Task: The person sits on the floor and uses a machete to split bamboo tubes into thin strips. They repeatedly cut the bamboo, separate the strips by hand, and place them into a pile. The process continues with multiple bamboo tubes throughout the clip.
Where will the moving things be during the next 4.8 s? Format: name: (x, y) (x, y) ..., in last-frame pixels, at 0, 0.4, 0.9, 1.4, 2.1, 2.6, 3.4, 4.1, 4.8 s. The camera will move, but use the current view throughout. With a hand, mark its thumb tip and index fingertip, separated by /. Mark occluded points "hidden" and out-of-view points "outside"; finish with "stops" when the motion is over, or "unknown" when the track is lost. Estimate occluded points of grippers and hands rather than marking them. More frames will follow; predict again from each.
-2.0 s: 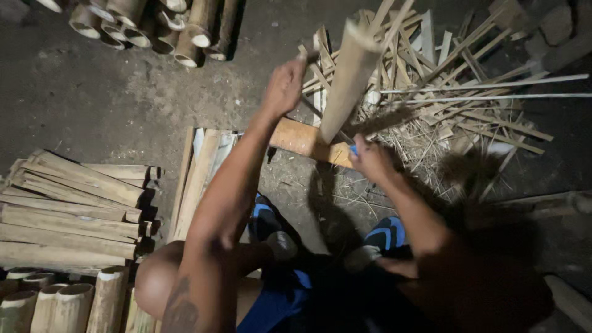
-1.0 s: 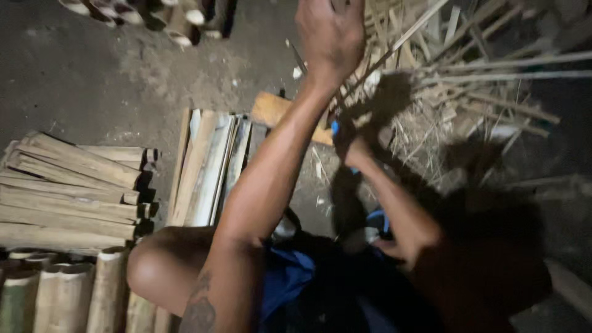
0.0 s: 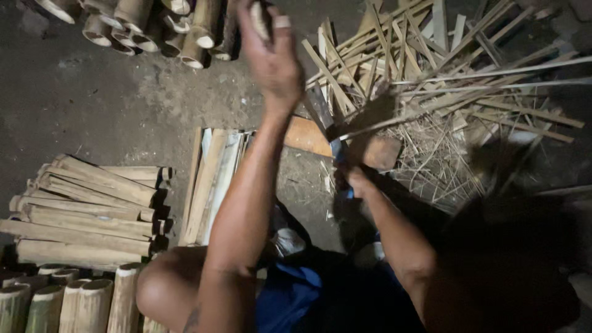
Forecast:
machete with blue handle: (325, 122) (378, 59) (324, 118) (342, 77) (336, 128) (378, 144) (333, 119) (346, 144) (313, 137)
wide split bamboo slat: (287, 69) (291, 68) (291, 51) (296, 39) (298, 64) (280, 99) (308, 119) (292, 116) (275, 105)
left hand: (279, 14)/outside (277, 1)/outside outside outside (282, 5)/outside (236, 30)/outside (310, 85)/(298, 76) (271, 65)/(264, 53) (232, 47)/(224, 41)
right hand: (338, 161)/(338, 154) (357, 121)/(357, 117) (342, 147)/(346, 144) (346, 138)/(353, 130) (354, 177)/(360, 164) (374, 174)/(383, 162) (352, 190)/(344, 184) (349, 169)/(355, 168) (325, 164)/(330, 161)

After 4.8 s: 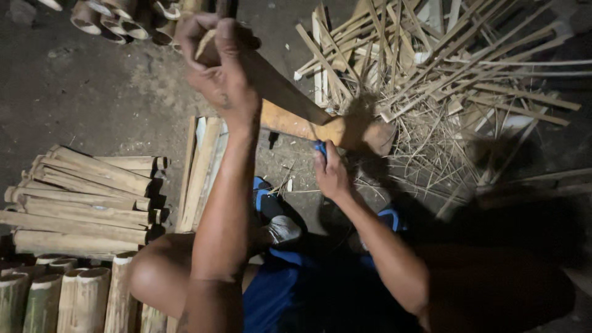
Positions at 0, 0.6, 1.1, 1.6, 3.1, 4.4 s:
machete with blue handle: (311, 128) (327, 133) (321, 110) (315, 106) (356, 143) (335, 132)
wide split bamboo slat: (268, 81) (267, 83) (279, 74) (284, 80) (299, 51) (270, 86)
left hand: (227, 28)/(221, 24) (230, 36)/(217, 29) (271, 22)/(235, 16) (272, 22)/(242, 24) (292, 51)/(279, 32) (219, 41)/(233, 49)
right hand: (322, 153)/(327, 151) (333, 161)/(336, 161) (337, 153)/(335, 163) (336, 150)/(337, 150) (355, 158)/(352, 172) (341, 148)/(345, 150)

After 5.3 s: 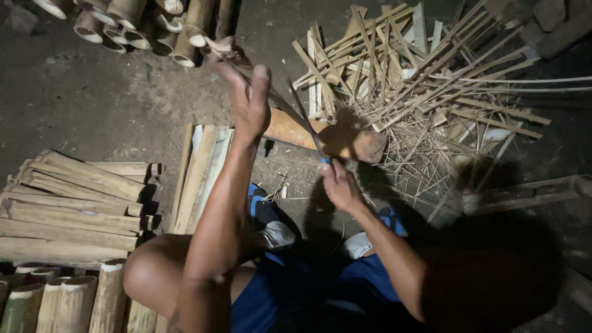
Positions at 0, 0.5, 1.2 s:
machete with blue handle: (309, 128) (327, 139) (337, 151)
wide split bamboo slat: (264, 90) (268, 89) (235, 87)
left hand: (269, 73)/(223, 45) (261, 61)/(220, 42) (274, 104)/(264, 100)
right hand: (328, 169)/(328, 170) (336, 171)/(336, 178) (343, 173)/(343, 179)

